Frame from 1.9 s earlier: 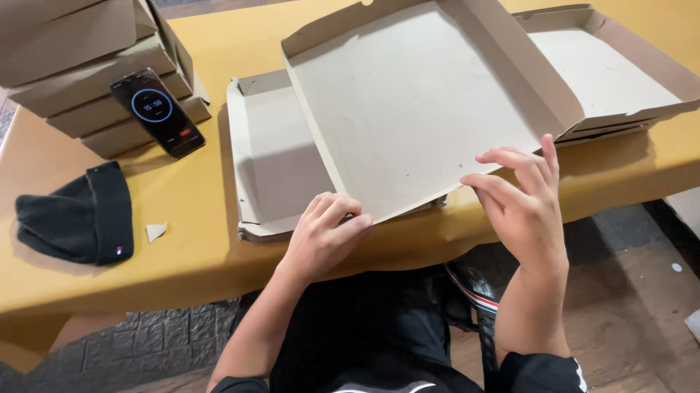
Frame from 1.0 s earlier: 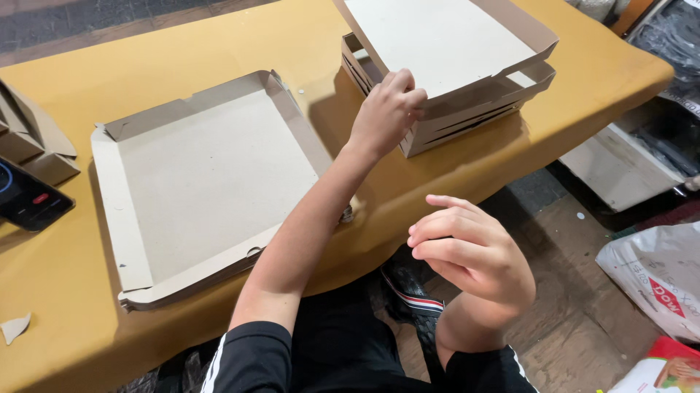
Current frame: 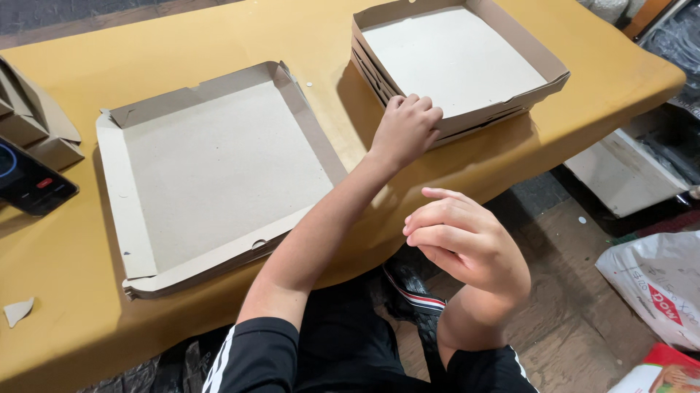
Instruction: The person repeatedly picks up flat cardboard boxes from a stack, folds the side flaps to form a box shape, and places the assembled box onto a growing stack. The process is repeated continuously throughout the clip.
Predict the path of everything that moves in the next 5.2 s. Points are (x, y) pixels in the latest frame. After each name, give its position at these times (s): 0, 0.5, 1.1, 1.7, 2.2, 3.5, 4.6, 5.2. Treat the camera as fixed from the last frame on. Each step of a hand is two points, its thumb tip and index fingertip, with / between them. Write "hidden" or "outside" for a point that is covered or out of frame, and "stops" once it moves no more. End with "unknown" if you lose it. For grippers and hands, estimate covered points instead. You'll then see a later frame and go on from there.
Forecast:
shallow brown cardboard box tray: (213, 175) (213, 175) (213, 175) (215, 164) (216, 166) (220, 167) (241, 193) (245, 186)
left hand: (431, 125)/(427, 126) (367, 169)/(364, 147) (246, 270)/(242, 255) (208, 243)/(206, 249) (208, 247)/(210, 249) (156, 281)/(159, 285) (256, 308)/(262, 306) (276, 299)/(275, 292)
right hand: (418, 237)/(413, 243) (382, 234)/(379, 233) (363, 208)/(354, 197) (360, 190)/(352, 180) (347, 174)/(349, 170) (339, 190)/(331, 188) (351, 200)/(331, 185) (291, 300)/(289, 303)

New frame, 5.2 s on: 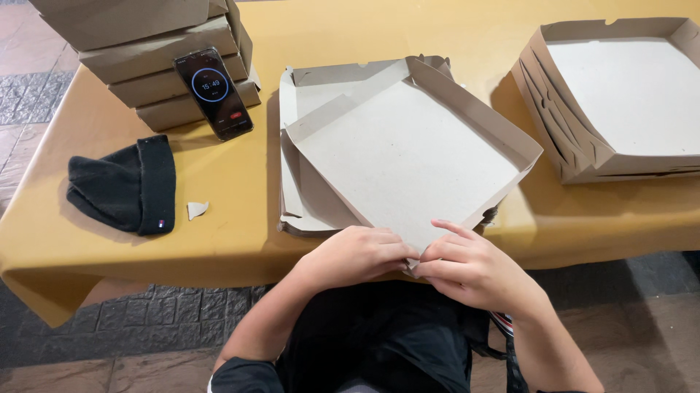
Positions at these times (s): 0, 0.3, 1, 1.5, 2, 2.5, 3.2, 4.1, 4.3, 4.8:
shallow brown cardboard box tray: (410, 156) (412, 153) (412, 152) (417, 170) (411, 162) (415, 161) (413, 152) (422, 165) (424, 166) (399, 165)
left hand: (410, 266)/(407, 260) (405, 257)/(407, 254) (401, 243)/(396, 241) (352, 225)/(351, 223) (333, 242)/(342, 238) (368, 253)/(381, 265) (406, 255)/(403, 245) (371, 237)/(369, 226) (346, 223)/(342, 218) (343, 257)/(388, 255)
right hand: (422, 273)/(420, 274) (421, 264)/(414, 264) (420, 258)/(413, 254) (431, 277)/(427, 261) (501, 237)/(494, 238) (481, 222)/(471, 218) (422, 269)/(416, 267) (434, 277)/(431, 257) (466, 264)/(449, 255) (505, 220)/(487, 214)

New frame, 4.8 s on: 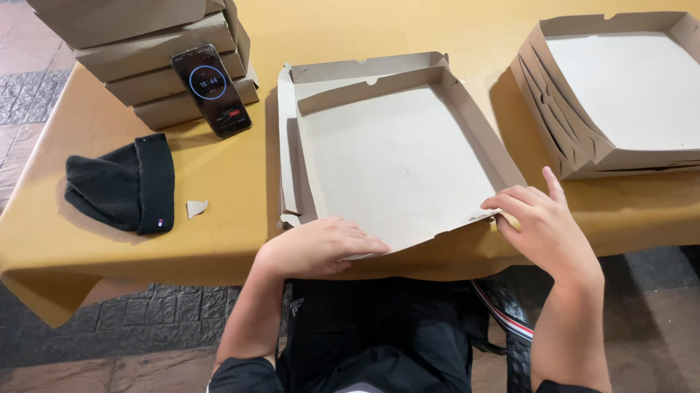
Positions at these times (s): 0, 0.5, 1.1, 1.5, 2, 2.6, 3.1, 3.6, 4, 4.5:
shallow brown cardboard box tray: (399, 162) (395, 164) (416, 157) (417, 156) (419, 158) (417, 161) (436, 153) (496, 115) (651, 93) (669, 85)
left hand: (343, 254)/(388, 251) (358, 262)/(365, 255) (408, 273)/(404, 258) (414, 270)/(406, 256) (413, 275)/(411, 249) (417, 290)/(402, 259) (419, 259)/(405, 255) (443, 226)/(433, 230) (553, 170)/(542, 171) (623, 146)/(622, 142)
right hand: (505, 216)/(487, 210) (501, 211)/(484, 206) (415, 284)/(406, 275) (414, 281)/(412, 275) (409, 268)/(409, 263) (446, 248)/(447, 245) (452, 236)/(451, 239) (487, 220)/(484, 223) (550, 220)/(557, 210) (572, 238)/(577, 238)

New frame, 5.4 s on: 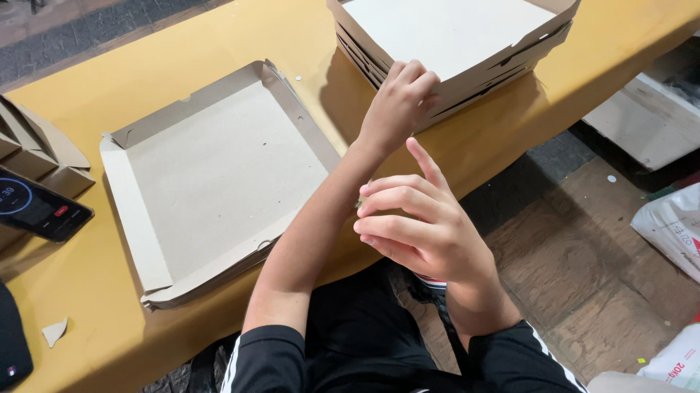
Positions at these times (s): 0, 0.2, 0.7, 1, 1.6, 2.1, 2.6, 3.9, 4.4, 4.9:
shallow brown cardboard box tray: (217, 183) (217, 183) (217, 183) (217, 183) (217, 183) (213, 181) (214, 173) (218, 176) (212, 182) (213, 160)
left hand: (433, 95)/(430, 91) (438, 92)/(428, 88) (416, 121)/(412, 76) (350, 180)/(346, 148) (234, 270)/(234, 264) (216, 267)/(223, 261) (197, 259)/(203, 260) (199, 278)/(195, 275) (170, 294)/(176, 292) (182, 288)/(181, 288)
right hand: (362, 229)/(361, 231) (359, 231)/(359, 231) (358, 225)/(351, 221) (354, 208)/(347, 194) (356, 192)/(344, 180) (362, 181)/(343, 177) (355, 165)/(345, 153) (339, 173)/(342, 162) (331, 191)/(329, 186) (337, 176)/(333, 177)

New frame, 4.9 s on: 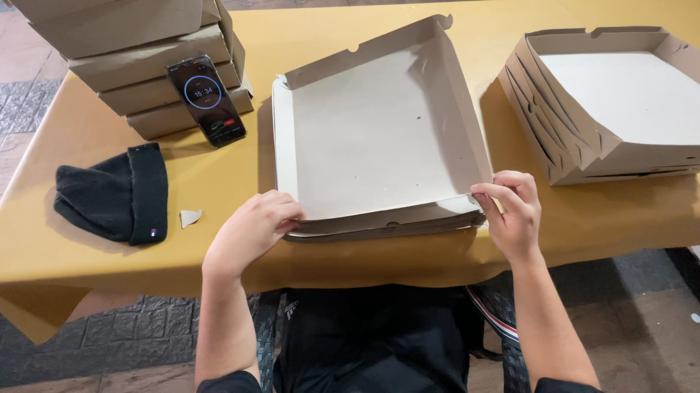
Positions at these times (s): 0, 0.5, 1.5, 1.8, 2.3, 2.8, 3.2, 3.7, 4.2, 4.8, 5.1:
shallow brown cardboard box tray: (377, 129) (376, 138) (383, 132) (390, 138) (393, 157) (403, 165) (403, 164) (408, 161) (414, 169) (414, 163) (413, 160)
left hand: (298, 224)/(298, 224) (304, 215)/(303, 215) (287, 228)/(295, 198) (301, 236)/(317, 222) (355, 243)/(352, 242) (399, 257)/(391, 247) (404, 256)/(392, 247) (405, 251)/(400, 250) (357, 228)/(353, 219) (329, 236)/(325, 237) (329, 246)/(354, 258)
right hand: (479, 187)/(476, 187) (482, 181)/(481, 178) (489, 179)/(499, 173) (510, 182)/(521, 170) (509, 186)/(509, 169) (431, 269)/(417, 246) (415, 284)/(409, 271) (408, 265)/(407, 257) (427, 286)/(424, 255) (505, 238)/(500, 235) (499, 220)/(490, 211)

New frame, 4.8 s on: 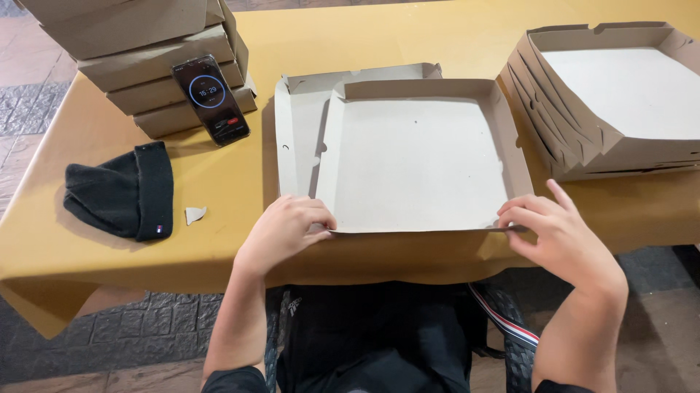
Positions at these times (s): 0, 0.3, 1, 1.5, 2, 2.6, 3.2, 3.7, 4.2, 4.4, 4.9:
shallow brown cardboard box tray: (416, 159) (415, 156) (424, 163) (430, 164) (433, 158) (434, 153) (426, 164) (408, 164) (410, 167) (417, 176) (417, 163)
left hand: (332, 232)/(328, 233) (332, 242)/(356, 253) (373, 255)/(377, 246) (379, 262)/(387, 257) (384, 277)/(400, 233) (383, 247)/(390, 234) (364, 233)/(366, 224) (328, 217)/(325, 212) (341, 263)/(363, 253) (349, 269)/(383, 268) (373, 252)/(381, 253)
right hand: (507, 233)/(502, 230) (501, 216)/(492, 207) (442, 237)/(434, 230) (402, 266)/(394, 262) (394, 259)/(391, 255) (397, 250)/(394, 244) (406, 280)/(403, 263) (452, 263)/(472, 259) (495, 233)/(483, 229) (479, 234)/(465, 232) (403, 270)/(393, 268)

